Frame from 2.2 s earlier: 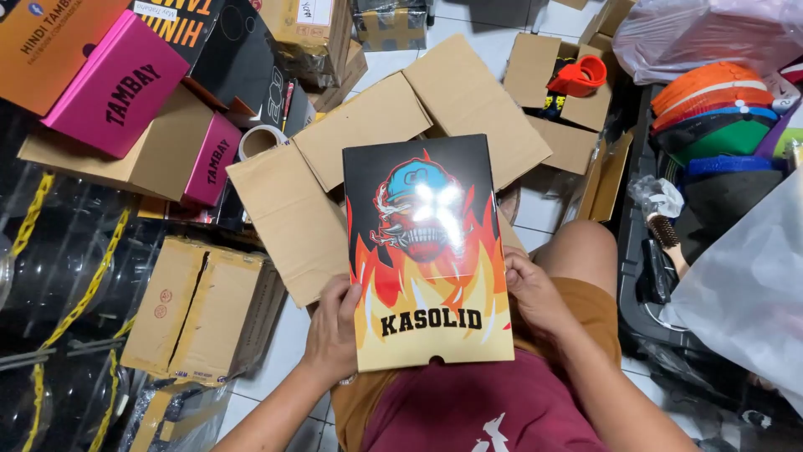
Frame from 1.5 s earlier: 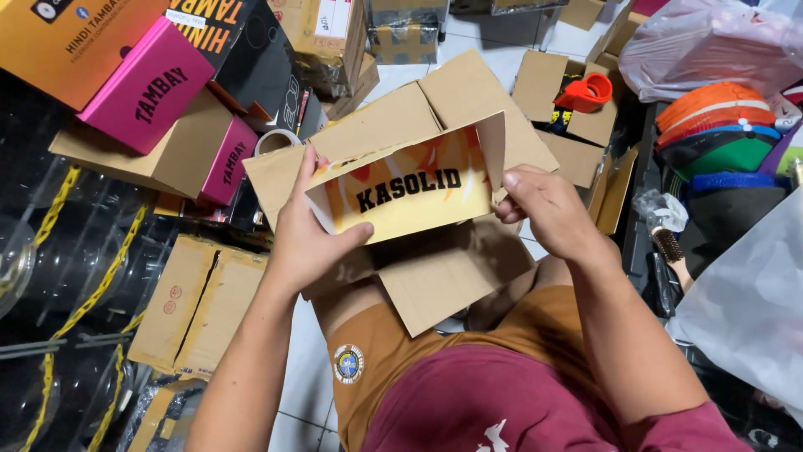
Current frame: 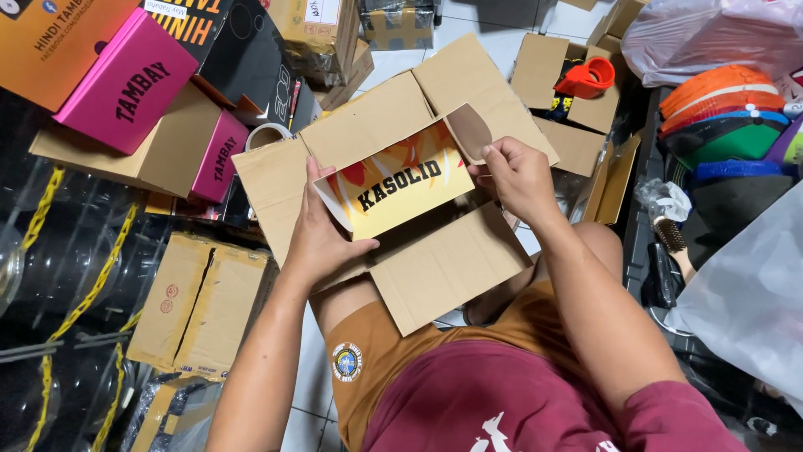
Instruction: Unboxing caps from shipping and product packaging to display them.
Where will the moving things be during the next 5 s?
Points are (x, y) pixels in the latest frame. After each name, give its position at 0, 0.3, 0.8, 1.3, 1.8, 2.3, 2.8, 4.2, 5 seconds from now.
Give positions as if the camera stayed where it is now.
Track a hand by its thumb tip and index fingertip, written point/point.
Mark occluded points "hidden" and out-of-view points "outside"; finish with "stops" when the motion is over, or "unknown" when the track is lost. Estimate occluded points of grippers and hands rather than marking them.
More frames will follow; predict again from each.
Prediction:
black KASOLID cap box with flame print: (401, 180) (401, 173) (399, 172) (395, 171) (393, 178) (392, 176) (400, 171) (394, 166) (497, 155)
left hand: (375, 246)/(305, 156) (373, 233)/(302, 221) (456, 205)/(465, 169) (452, 202)/(467, 167) (450, 201)/(463, 171) (447, 201)/(464, 174) (377, 243)/(300, 214) (360, 212)/(344, 177) (400, 289)/(354, 215)
right hand: (486, 149)/(480, 161) (479, 154)/(477, 166) (483, 150)/(481, 155) (478, 152)/(481, 147) (471, 165)/(473, 157) (468, 138)/(453, 119) (471, 151)/(462, 130) (466, 134)/(465, 113) (586, 190)/(527, 157)

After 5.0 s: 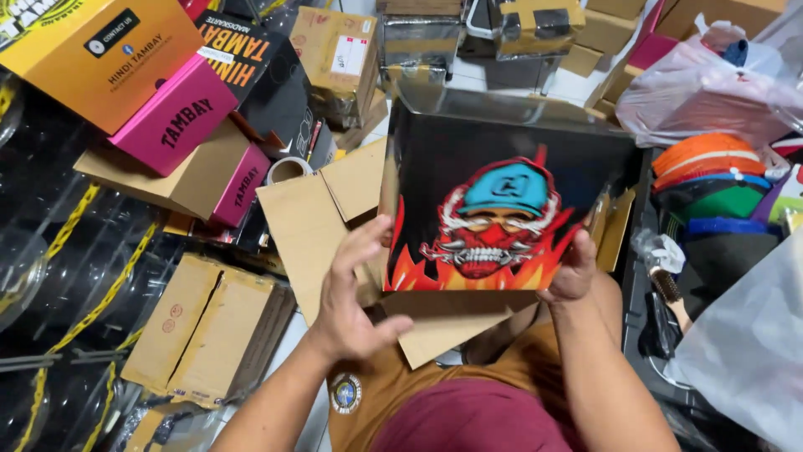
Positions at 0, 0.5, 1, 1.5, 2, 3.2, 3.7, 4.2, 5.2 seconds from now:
black KASOLID cap box with flame print: (502, 195) (438, 200) (423, 215) (164, 225) (34, 392) outside outside (227, 432) (227, 432)
brown LBC shipping box with slit tape: (376, 251) (376, 251) (376, 251) (376, 251) (376, 251) (376, 251) (376, 251) (376, 251) (413, 227)
left hand: (409, 312)/(373, 239) (385, 254)/(378, 207) (373, 298)/(363, 233) (102, 348)/(159, 280) outside/(61, 430) outside outside outside (378, 219)/(360, 144)
right hand: (582, 231)/(528, 199) (515, 233)/(493, 202) (503, 237)/(473, 203) (465, 225)/(439, 198) (434, 213)/(426, 210) (438, 204)/(432, 208) unknown

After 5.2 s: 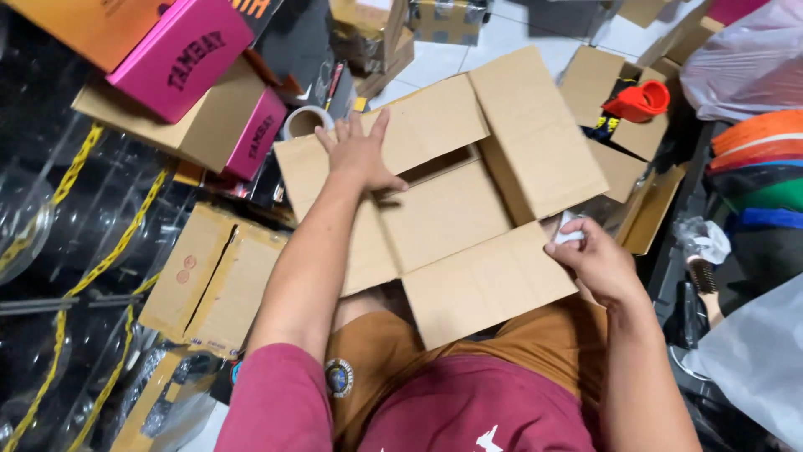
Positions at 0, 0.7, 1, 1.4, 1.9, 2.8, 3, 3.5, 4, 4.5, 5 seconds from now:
brown LBC shipping box with slit tape: (439, 201) (450, 175) (430, 189) (437, 185) (454, 181) (440, 217) (436, 229) (189, 278) (112, 305) (137, 272) (160, 275)
left hand: (403, 191)/(388, 105) (459, 235)/(435, 166) (440, 225)/(417, 159) (374, 194)/(338, 144) (456, 176)/(439, 136) (431, 210)/(389, 151) (423, 220)/(385, 162) (297, 275)/(260, 239) (223, 354)/(197, 289) (203, 316)/(205, 280) (260, 317)/(262, 294)
right hand: (551, 242)/(564, 231) (545, 244)/(575, 239) (531, 243)/(531, 221) (502, 258)/(510, 231) (507, 252)/(511, 230) (497, 235)/(497, 212) (485, 251)/(482, 217) (325, 274)/(334, 253) (236, 324)/(247, 307) (296, 312)/(290, 301) (376, 288)/(371, 277)

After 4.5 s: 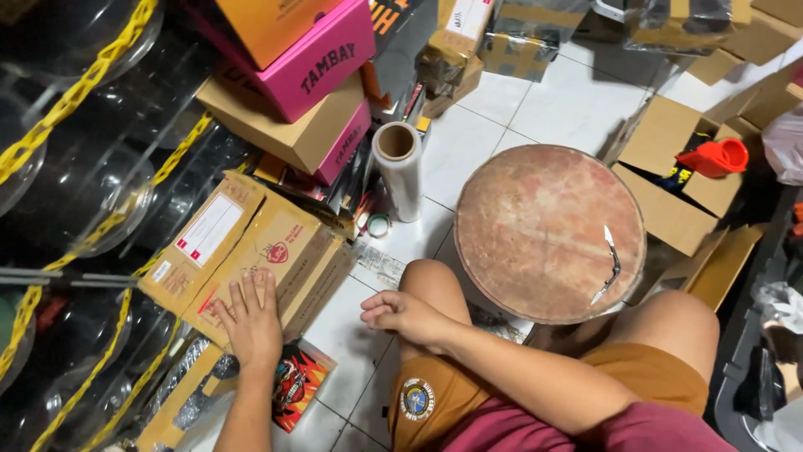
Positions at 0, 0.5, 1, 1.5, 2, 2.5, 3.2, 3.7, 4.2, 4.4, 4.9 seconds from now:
brown LBC shipping box with slit tape: (245, 261) (265, 265) (287, 258) (352, 239) stops
left hand: (266, 312)/(273, 275) (314, 320)/(317, 297) (321, 315)/(309, 305) (366, 277)/(349, 261) (528, 248)/(500, 199) (530, 246)/(504, 201) (532, 246)/(505, 201) (534, 247)/(505, 201) (538, 245)/(508, 201) stops
right hand: (373, 322)/(364, 309) (456, 309)/(447, 296) (509, 307)/(501, 295) (565, 296)/(572, 276) (563, 290)/(597, 254) (575, 257)/(605, 224) (580, 246)/(602, 222) stops

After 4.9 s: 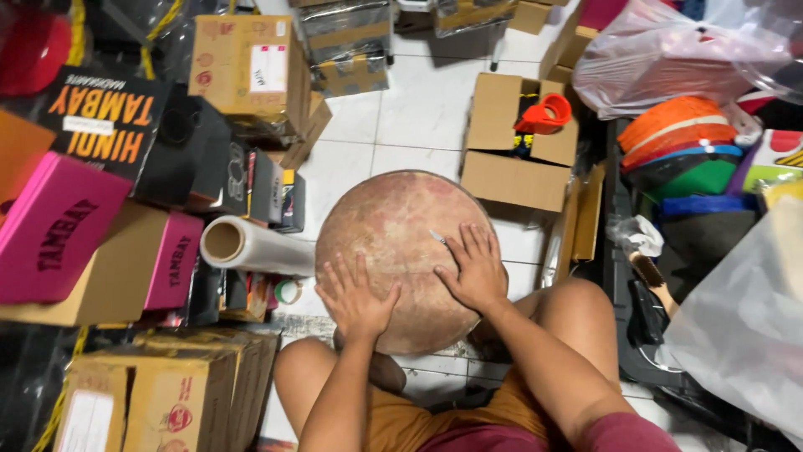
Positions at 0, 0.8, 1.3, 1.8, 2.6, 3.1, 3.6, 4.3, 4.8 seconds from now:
brown LBC shipping box with handwritten label: (248, 70) (246, 67) (244, 76) (286, 73) (368, 215) (374, 245) stops
small folding knife: (438, 237) (438, 237) (438, 237) (438, 237) (470, 268) (502, 215) (458, 167) (449, 168) (449, 169)
left hand: (400, 282)/(356, 249) (287, 133)/(296, 145) (264, 118)/(276, 128) (286, 114)/(321, 126) (298, 276)/(309, 265) (373, 291)/(348, 243) (428, 286)/(412, 240) stops
right hand: (436, 268)/(449, 235) (448, 205)/(466, 188) (457, 192)/(460, 195) (456, 183)/(461, 185) (478, 273)/(477, 265) (505, 229)/(500, 211) (463, 166)/(462, 161) (460, 167)/(454, 162) (460, 168)/(454, 164)

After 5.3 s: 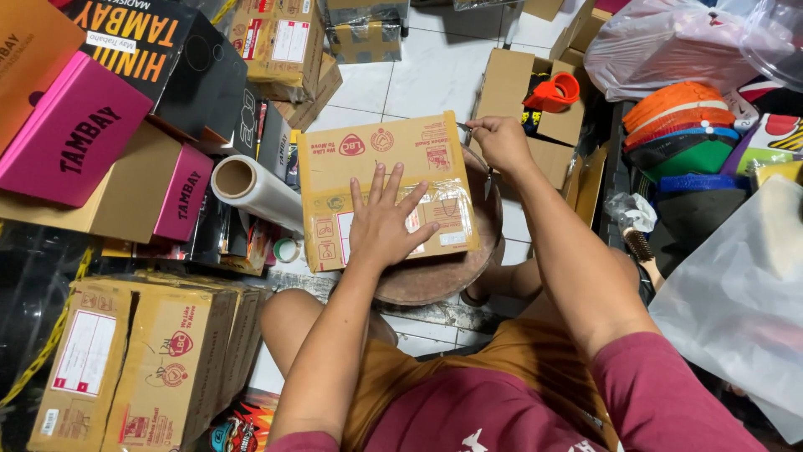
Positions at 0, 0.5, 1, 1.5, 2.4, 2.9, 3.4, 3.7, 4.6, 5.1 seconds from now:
small folding knife: (467, 128) (481, 153) (465, 131) (465, 130) (469, 136) (467, 134) (465, 134) (466, 134) (474, 161) (477, 180)
right hand: (475, 131)/(468, 129) (486, 153)/(478, 152) (476, 133)/(467, 132) (477, 135)/(467, 134) (482, 141)/(476, 140) (480, 137)/(472, 136) (475, 135)/(469, 133) (476, 135)/(470, 134) (484, 165)/(473, 163) (488, 184)/(480, 182)

